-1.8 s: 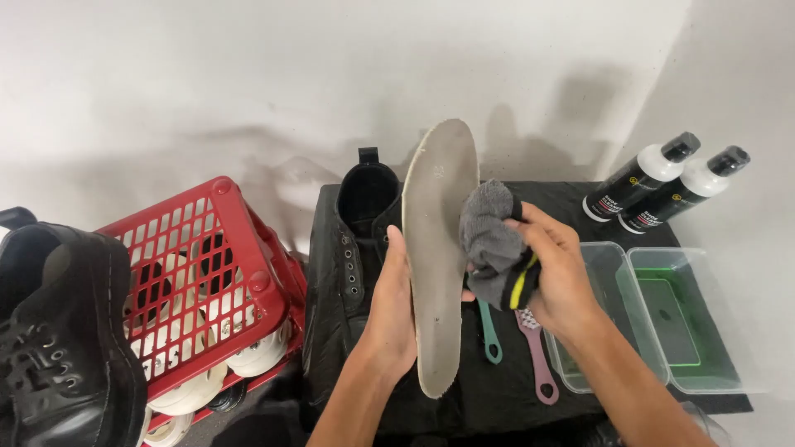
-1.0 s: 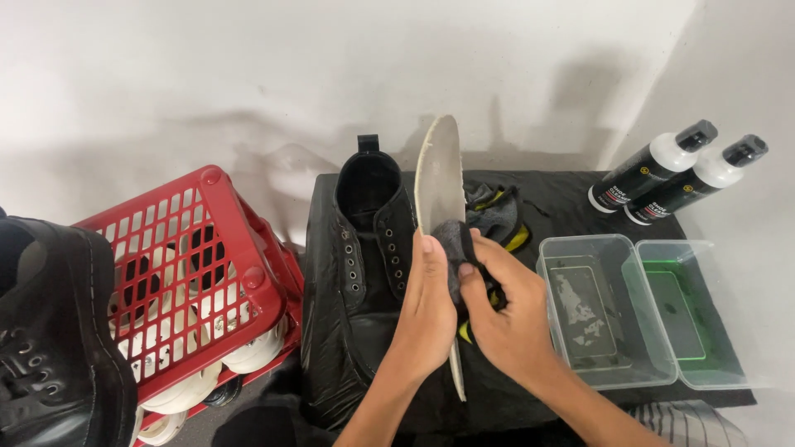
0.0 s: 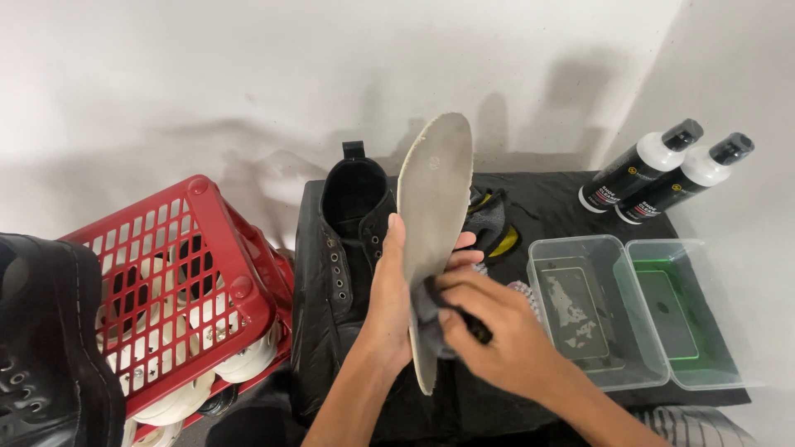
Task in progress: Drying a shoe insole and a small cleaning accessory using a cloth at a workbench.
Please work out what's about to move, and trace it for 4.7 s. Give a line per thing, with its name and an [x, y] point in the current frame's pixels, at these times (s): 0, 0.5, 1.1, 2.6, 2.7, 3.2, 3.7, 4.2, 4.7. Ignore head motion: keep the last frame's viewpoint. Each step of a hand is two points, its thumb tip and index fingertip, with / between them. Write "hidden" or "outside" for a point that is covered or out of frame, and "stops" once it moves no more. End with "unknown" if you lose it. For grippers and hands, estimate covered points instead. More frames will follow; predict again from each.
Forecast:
gray and cream shoe insole: [429, 242] [429, 242] [434, 238] [428, 241] [432, 244] [430, 246] [438, 255] [436, 257] [449, 264]
gray cloth with black and yellow trim: [441, 317] [486, 300] [426, 430] [451, 384] [465, 375] [443, 389] [461, 356] [485, 292] [465, 271]
left hand: [389, 217]/[472, 239] [390, 212]/[467, 231] [416, 213]/[458, 218] [406, 211]/[453, 227] [403, 209]/[469, 237] [397, 212]/[459, 230] [401, 215]/[471, 240] [403, 209]/[475, 240] [430, 227]/[478, 234]
right hand: [443, 310]/[435, 312] [463, 310]/[494, 304] outside/[449, 433] [428, 376]/[474, 370] [442, 369]/[491, 365] [427, 380]/[443, 389] [448, 348]/[457, 352] [477, 279]/[492, 302] [452, 287]/[457, 252]

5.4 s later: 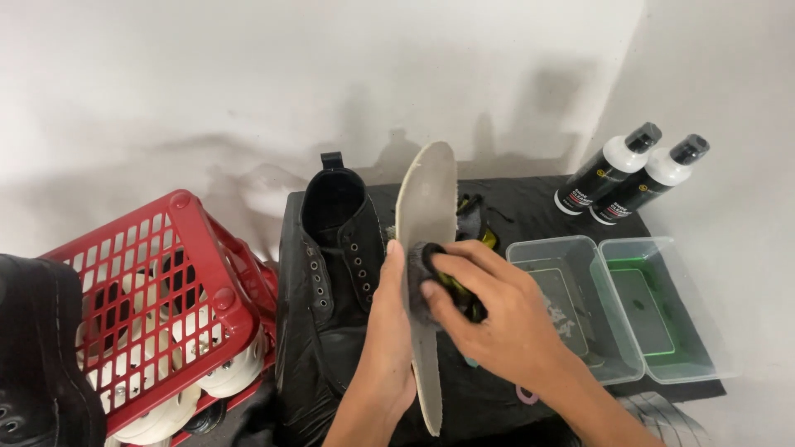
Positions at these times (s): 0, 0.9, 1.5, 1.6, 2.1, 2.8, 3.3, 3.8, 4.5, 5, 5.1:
gray and cream shoe insole: [416, 276] [436, 296] [445, 308] [441, 305] [440, 304] [449, 282] [458, 272] [460, 291] [441, 268] [441, 271] [453, 289]
gray cloth with black and yellow trim: [437, 282] [464, 250] [468, 257] [465, 273] [474, 240] [532, 221] [478, 255] [517, 283] [465, 297] [502, 259] [510, 259]
left hand: [394, 244]/[446, 237] [416, 250]/[458, 260] [424, 259]/[468, 278] [420, 257]/[460, 290] [420, 258]/[462, 280] [420, 258]/[463, 267] [456, 282]/[465, 252] [423, 257]/[490, 277] [431, 256]/[452, 236] [459, 257]/[378, 238] [473, 276]/[389, 244]
right hand: [429, 285]/[427, 263] [472, 264]/[458, 237] [480, 266]/[455, 252] [472, 279]/[452, 274] [486, 254]/[466, 236] [559, 196]/[547, 180] [490, 230]/[472, 238] [507, 250]/[499, 261] [463, 262]/[475, 286] [516, 237]/[497, 244] [521, 237]/[503, 245]

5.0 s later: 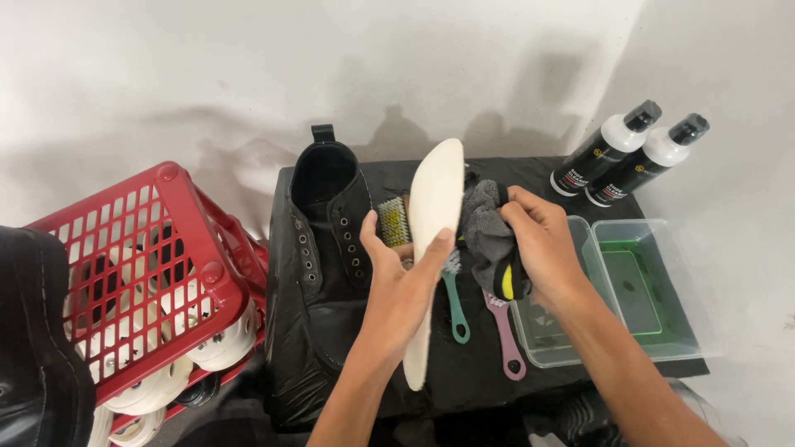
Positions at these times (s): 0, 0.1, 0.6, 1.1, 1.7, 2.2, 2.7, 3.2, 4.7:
gray and cream shoe insole: [430, 248] [441, 267] [396, 253] [417, 259] [404, 258] [433, 287] [394, 275] [434, 290] [408, 238]
gray cloth with black and yellow trim: [492, 238] [500, 238] [430, 253] [497, 236] [451, 302] [489, 201] [419, 262] [462, 212] [417, 327]
left hand: [447, 234]/[367, 216] [460, 253]/[379, 222] [402, 219]/[392, 218] [414, 240]/[411, 216] [396, 214]/[412, 214] [438, 229]/[473, 267] [394, 220]/[428, 249] [435, 227]/[476, 289] [369, 209]/[434, 212]
right hand: [507, 217]/[487, 223] [512, 217]/[493, 224] [440, 242]/[436, 234] [509, 212]/[491, 201] [456, 286]/[430, 286] [503, 183]/[493, 192] [416, 254]/[408, 261] [470, 201]/[458, 200] [425, 316]/[421, 323]

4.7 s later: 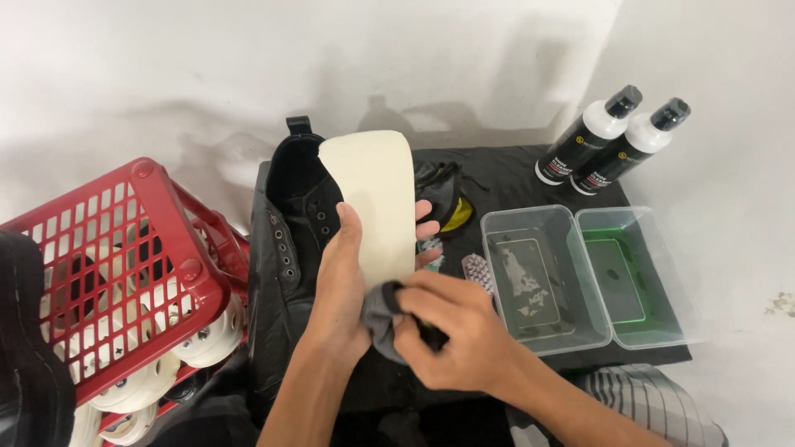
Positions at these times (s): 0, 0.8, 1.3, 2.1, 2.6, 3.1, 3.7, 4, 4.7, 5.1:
gray and cream shoe insole: [385, 230] [389, 234] [400, 244] [414, 150] [409, 168] [399, 200] [412, 183] [442, 179] [427, 190] [421, 191]
gray cloth with black and yellow trim: [394, 320] [430, 261] [427, 237] [423, 202] [452, 271] [421, 271] [419, 273] [454, 212] [422, 260] [433, 234]
left hand: [343, 201]/[414, 203] [350, 209]/[416, 210] [379, 220]/[421, 222] [378, 122]/[405, 149] [364, 125]/[438, 143] [350, 154]/[430, 180] [374, 168]/[446, 199] [422, 170]/[467, 201] [402, 170]/[458, 203] [392, 167]/[441, 191]
right hand: [401, 308]/[398, 316] [436, 252]/[426, 250] [428, 231]/[423, 230] [417, 206]/[408, 199] [442, 246]/[437, 255] [408, 277]/[413, 287] [411, 270]/[397, 273] [452, 210]/[439, 199] [411, 260]/[403, 257] [430, 237]/[420, 228]

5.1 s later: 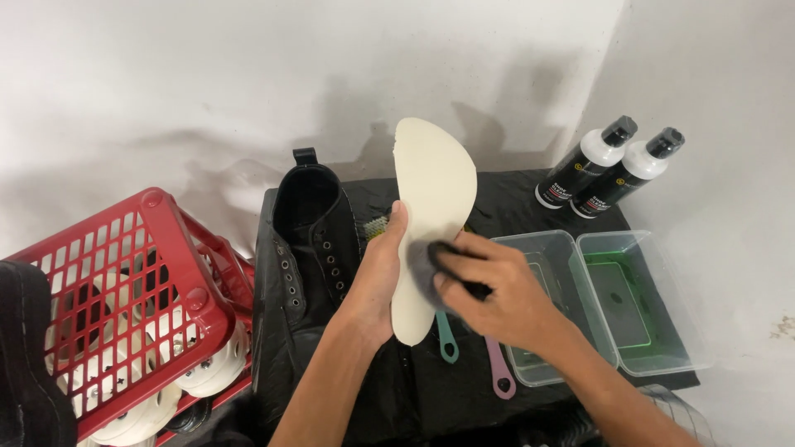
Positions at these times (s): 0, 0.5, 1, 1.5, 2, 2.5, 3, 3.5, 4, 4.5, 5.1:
gray and cream shoe insole: [427, 226] [410, 230] [395, 235] [401, 237] [420, 224] [422, 244] [430, 248] [413, 250] [418, 266] [419, 274] [432, 292]
gray cloth with black and yellow trim: [441, 269] [442, 270] [434, 292] [441, 272] [461, 247] [445, 277] [452, 262] [453, 253] [434, 266] [459, 241] [475, 228]
left hand: [400, 203]/[447, 225] [377, 191]/[447, 220] [355, 187]/[431, 212] [365, 188]/[436, 209] [402, 206]/[445, 225] [406, 215]/[428, 207] [431, 244]/[442, 212] [374, 201]/[434, 203] [440, 204]/[442, 205] [434, 216]/[436, 204] [439, 224]/[469, 251]
right hand: [438, 273]/[428, 263] [442, 274]/[428, 264] [438, 290]/[424, 286] [441, 272]/[436, 267] [460, 243]/[451, 239] [433, 274]/[434, 279] [443, 261]/[438, 255] [446, 251]/[439, 242] [423, 263]/[417, 255] [451, 242]/[447, 232] [469, 229]/[459, 218]

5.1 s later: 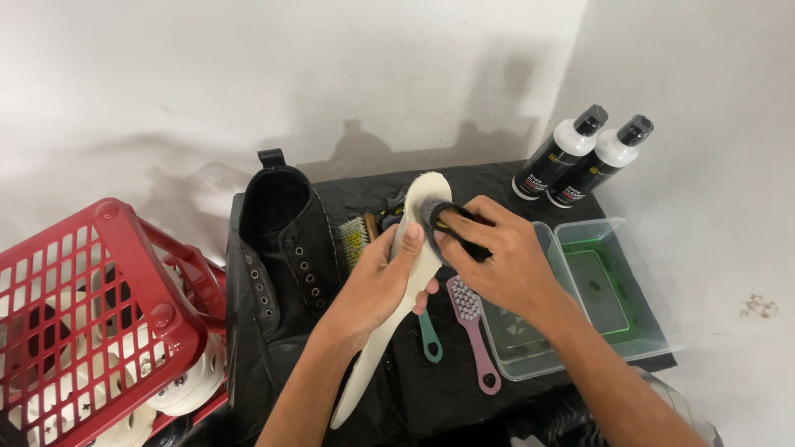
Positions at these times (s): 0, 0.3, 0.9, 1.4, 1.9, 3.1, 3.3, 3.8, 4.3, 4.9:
gray and cream shoe insole: [407, 292] [408, 296] [409, 262] [580, 350] [671, 343] [349, 264] [355, 275] [370, 281] [364, 273] [357, 264]
gray cloth with black and yellow trim: [448, 223] [453, 216] [451, 214] [431, 203] [412, 200] [388, 216] [376, 246] [379, 267] [382, 296] [378, 295]
left hand: [410, 221]/[443, 247] [416, 220]/[445, 258] [463, 247]/[421, 236] [538, 300]/[556, 303] outside/[794, 363] [305, 184]/[377, 209] [323, 188]/[366, 206] [355, 193]/[385, 218] [337, 199]/[373, 217] [320, 194]/[364, 217]
right hand: [442, 225]/[431, 214] [450, 216]/[442, 205] [441, 215]/[441, 201] [426, 181]/[425, 170] [411, 167]/[405, 165] [377, 218]/[373, 201] [364, 257]/[358, 242] [365, 279]/[357, 266] [361, 292]/[343, 297] [361, 289]/[346, 290]

